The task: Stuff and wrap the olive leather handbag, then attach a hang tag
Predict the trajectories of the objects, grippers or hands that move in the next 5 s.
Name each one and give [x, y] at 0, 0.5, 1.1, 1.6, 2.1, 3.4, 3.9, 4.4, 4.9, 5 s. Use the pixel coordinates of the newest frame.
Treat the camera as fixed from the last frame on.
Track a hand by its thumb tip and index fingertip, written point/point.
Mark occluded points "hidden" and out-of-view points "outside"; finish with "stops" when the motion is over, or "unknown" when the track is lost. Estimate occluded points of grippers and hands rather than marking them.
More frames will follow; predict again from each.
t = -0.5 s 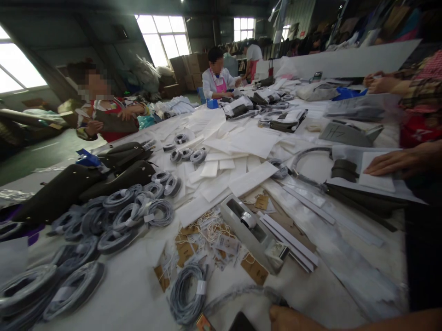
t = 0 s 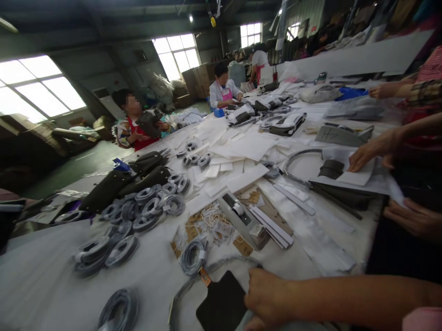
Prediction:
olive leather handbag: [231, 317] [231, 317] [231, 317] [239, 312] outside outside outside outside stops
white tissue sheet: [247, 323] outside outside outside stops
white rectangular foam pad: [247, 177] [247, 177] [247, 177] [247, 177] [247, 177] [247, 177] [247, 177] [242, 186] [244, 233] [250, 304]
right hand: outside/[254, 311] outside/[243, 318] outside unknown

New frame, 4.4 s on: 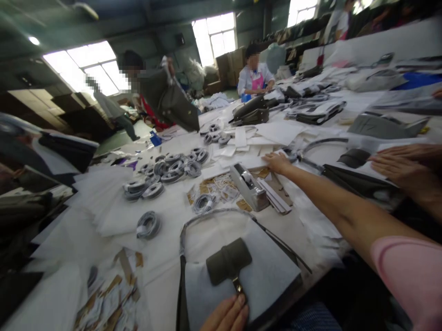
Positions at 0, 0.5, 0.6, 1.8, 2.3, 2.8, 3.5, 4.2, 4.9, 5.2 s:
white rectangular foam pad: [256, 163] [245, 191] [238, 238] hidden [227, 287] [237, 283] [238, 289] [237, 292] [238, 288] [239, 276]
left hand: [241, 321]/[249, 304] [238, 327]/[248, 307] [237, 327]/[248, 308] [305, 231]/[301, 218] [229, 329]/[244, 308] outside/[248, 318] [259, 312]/[255, 287] [256, 312]/[258, 288] [247, 311]/[256, 287] [240, 310]/[253, 277]
right hand: [264, 163]/[261, 158] [259, 186]/[245, 173] [251, 225]/[233, 215] unknown

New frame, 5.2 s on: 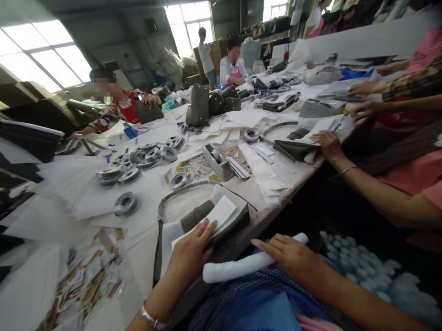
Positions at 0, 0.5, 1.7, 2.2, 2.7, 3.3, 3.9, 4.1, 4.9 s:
white rectangular foam pad: [206, 225] [210, 220] [203, 233] hidden hidden [202, 234] [193, 231] stops
white foam roll: [254, 261] [231, 242] hidden hidden hidden [249, 220] [229, 219] [230, 222] hidden
right hand: [271, 255]/[251, 244] [220, 247]/[216, 245] [239, 224]/[227, 223] [235, 225]/[225, 221] [256, 226]/[251, 217] [241, 227]/[232, 210] [238, 219]/[229, 211] [267, 193]/[260, 184] [261, 165]/[260, 167]

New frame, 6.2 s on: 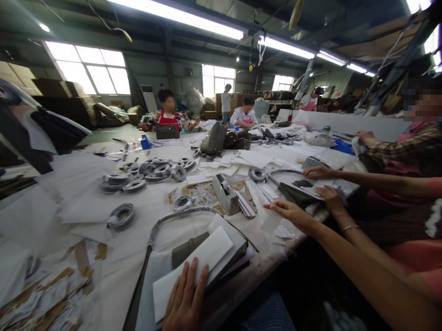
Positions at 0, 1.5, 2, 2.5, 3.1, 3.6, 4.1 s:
olive leather handbag: [193, 267] [193, 267] [192, 267] [187, 258] [181, 248] [171, 239] [185, 252]
white tissue sheet: [168, 267] [168, 267] [163, 266] [154, 263] [140, 284] [146, 277] [151, 270]
white rectangular foam pad: [193, 272] [193, 271] [185, 268] [173, 247] [168, 246] [156, 226] [172, 243]
white foam roll: hidden hidden [224, 257] [200, 249] [188, 246] [173, 244] [198, 247]
thin white wrapping strip: [275, 221] [270, 204] [307, 230] [217, 212] [217, 261] [212, 239] [218, 219]
left hand: [191, 291]/[205, 269] [192, 290]/[206, 269] [189, 288]/[193, 266] [179, 282]/[165, 260] [176, 273]/[154, 253] [165, 270]/[141, 255] [178, 278]/[168, 255]
right hand: [270, 206]/[267, 210] [266, 190]/[265, 190] [314, 226]/[292, 194] [217, 227]/[208, 215] [218, 294]/[211, 264] [206, 218]/[204, 213] [219, 233]/[209, 223]

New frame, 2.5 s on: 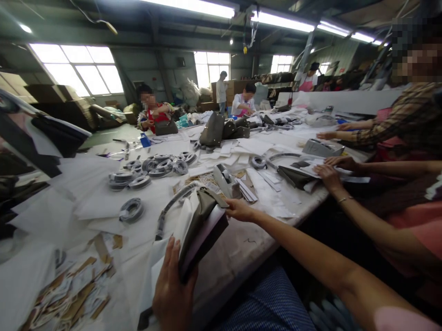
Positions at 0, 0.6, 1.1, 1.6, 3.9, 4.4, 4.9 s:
olive leather handbag: [195, 241] [189, 233] [179, 226] [193, 236] hidden hidden [201, 247]
white tissue sheet: [166, 248] [157, 264] [161, 258] [164, 252] hidden hidden [165, 248]
white rectangular foam pad: [181, 232] [177, 232] [164, 215] [180, 229] hidden hidden [202, 246]
white foam roll: [206, 232] [194, 231] [180, 230] [204, 231] hidden hidden hidden
thin white wrapping strip: [220, 199] [223, 243] [217, 225] [221, 206] hidden hidden [207, 203]
left hand: [190, 261]/[175, 243] [186, 254]/[164, 238] [176, 252]/[153, 241] [188, 258]/[177, 238] unknown
right hand: [221, 213]/[211, 202] [226, 270]/[218, 246] [210, 206]/[209, 202] [224, 219]/[213, 211] unknown

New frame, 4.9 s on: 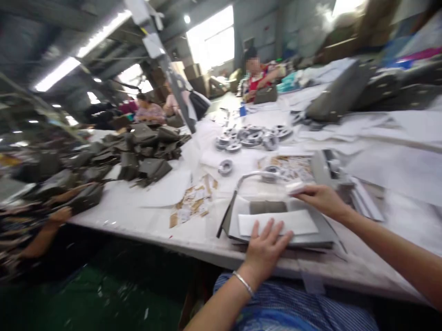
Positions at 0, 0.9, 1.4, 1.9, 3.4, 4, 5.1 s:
olive leather handbag: [275, 223] [269, 214] [269, 214] [273, 216] [270, 216] [274, 216] [270, 219]
thin white wrapping strip: [297, 190] [308, 232] [313, 243] [318, 254] [302, 218] [312, 266] [305, 226]
left hand: [275, 246]/[277, 234] [279, 237]/[290, 224] unknown
right hand: [297, 190]/[292, 193] [319, 243]/[298, 233] [427, 239]/[418, 219] [320, 247]/[315, 242] [302, 211]/[293, 205] [323, 276]/[309, 267] [298, 216]/[298, 218]

